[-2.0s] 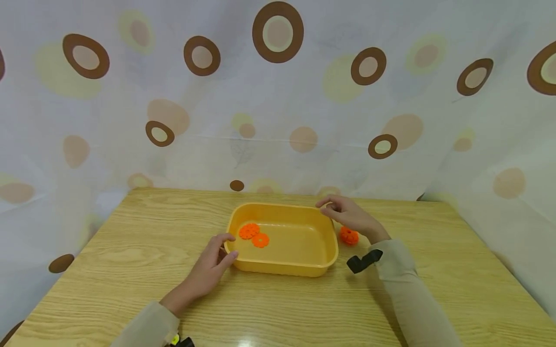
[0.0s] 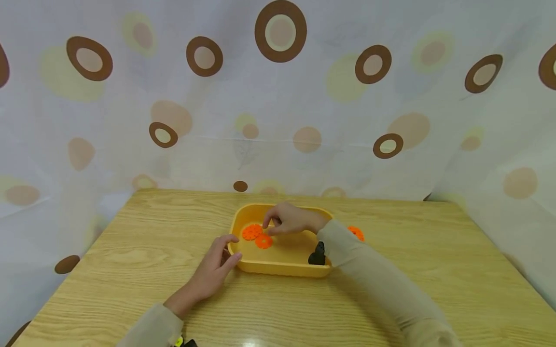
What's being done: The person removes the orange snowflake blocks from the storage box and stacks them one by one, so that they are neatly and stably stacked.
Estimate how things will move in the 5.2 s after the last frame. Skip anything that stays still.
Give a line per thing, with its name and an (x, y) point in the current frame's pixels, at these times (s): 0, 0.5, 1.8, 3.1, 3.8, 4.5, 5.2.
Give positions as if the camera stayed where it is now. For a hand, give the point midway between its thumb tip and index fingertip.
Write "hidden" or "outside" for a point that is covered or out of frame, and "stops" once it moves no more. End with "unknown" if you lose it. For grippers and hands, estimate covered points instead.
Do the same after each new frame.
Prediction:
orange snowflake block: (264, 241) (263, 241) (266, 247) (272, 226) (299, 209) (333, 219) (351, 229)
right hand: (273, 229) (270, 238) (276, 242) (277, 220) (303, 205) (338, 215) (354, 223)

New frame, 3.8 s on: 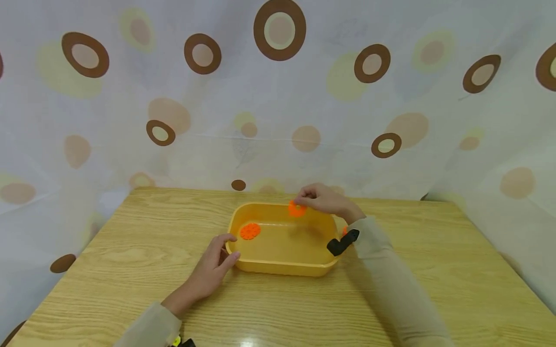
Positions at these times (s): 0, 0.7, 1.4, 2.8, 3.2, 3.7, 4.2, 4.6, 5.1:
orange snowflake block: (297, 208) (331, 218) (349, 228) (347, 256) stops
right hand: (302, 204) (336, 214) (352, 222) (353, 223) (352, 226) (350, 242) (350, 249) (350, 251) (352, 254)

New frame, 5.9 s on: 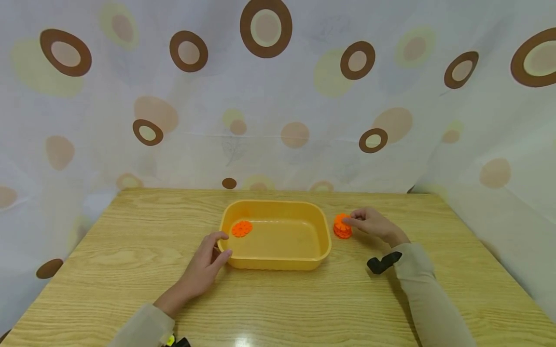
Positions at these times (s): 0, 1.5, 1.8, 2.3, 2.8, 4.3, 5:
right hand: (353, 223) (345, 208) (335, 204) (315, 199) (292, 203) (254, 226) (249, 229)

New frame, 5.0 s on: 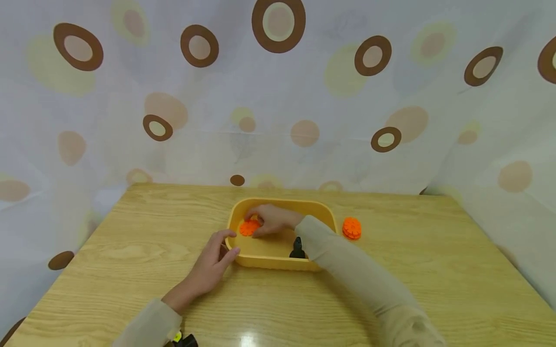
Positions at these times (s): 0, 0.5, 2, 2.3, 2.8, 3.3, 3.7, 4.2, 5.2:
orange snowflake block: (250, 227) (249, 230) (248, 228) (254, 214) (280, 208) (313, 202) (331, 205) (347, 214) (353, 224)
right hand: (257, 227) (258, 228) (258, 219) (265, 208) (290, 204) (323, 198) (340, 202) (356, 211) (361, 218)

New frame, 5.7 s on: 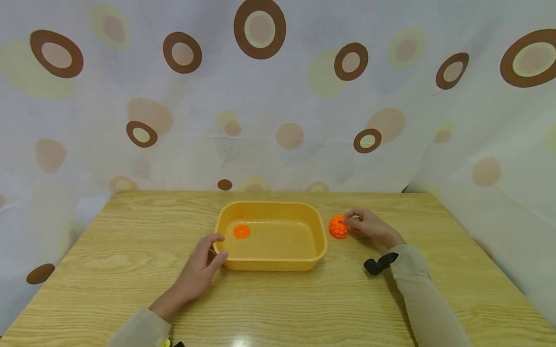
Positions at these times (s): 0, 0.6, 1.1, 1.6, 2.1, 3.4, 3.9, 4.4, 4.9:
right hand: (347, 219) (347, 218) (347, 214) (331, 206) (304, 198) (252, 221) (248, 226) (249, 230) (250, 231)

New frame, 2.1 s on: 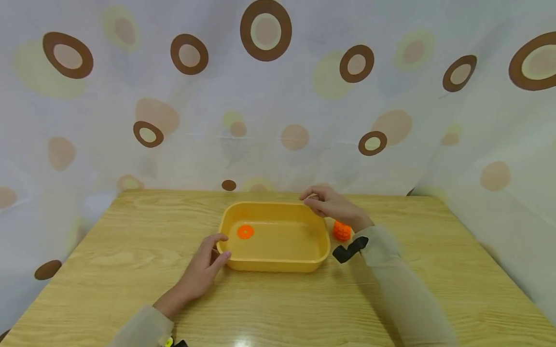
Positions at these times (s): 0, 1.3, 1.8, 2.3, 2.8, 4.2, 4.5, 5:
orange snowflake block: (245, 231) (245, 231) (245, 232) (245, 231) (246, 234) (251, 208) (263, 204) (288, 202)
right hand: (308, 200) (256, 222) (251, 227) (252, 231) (253, 232) (261, 208) (273, 204) (297, 203)

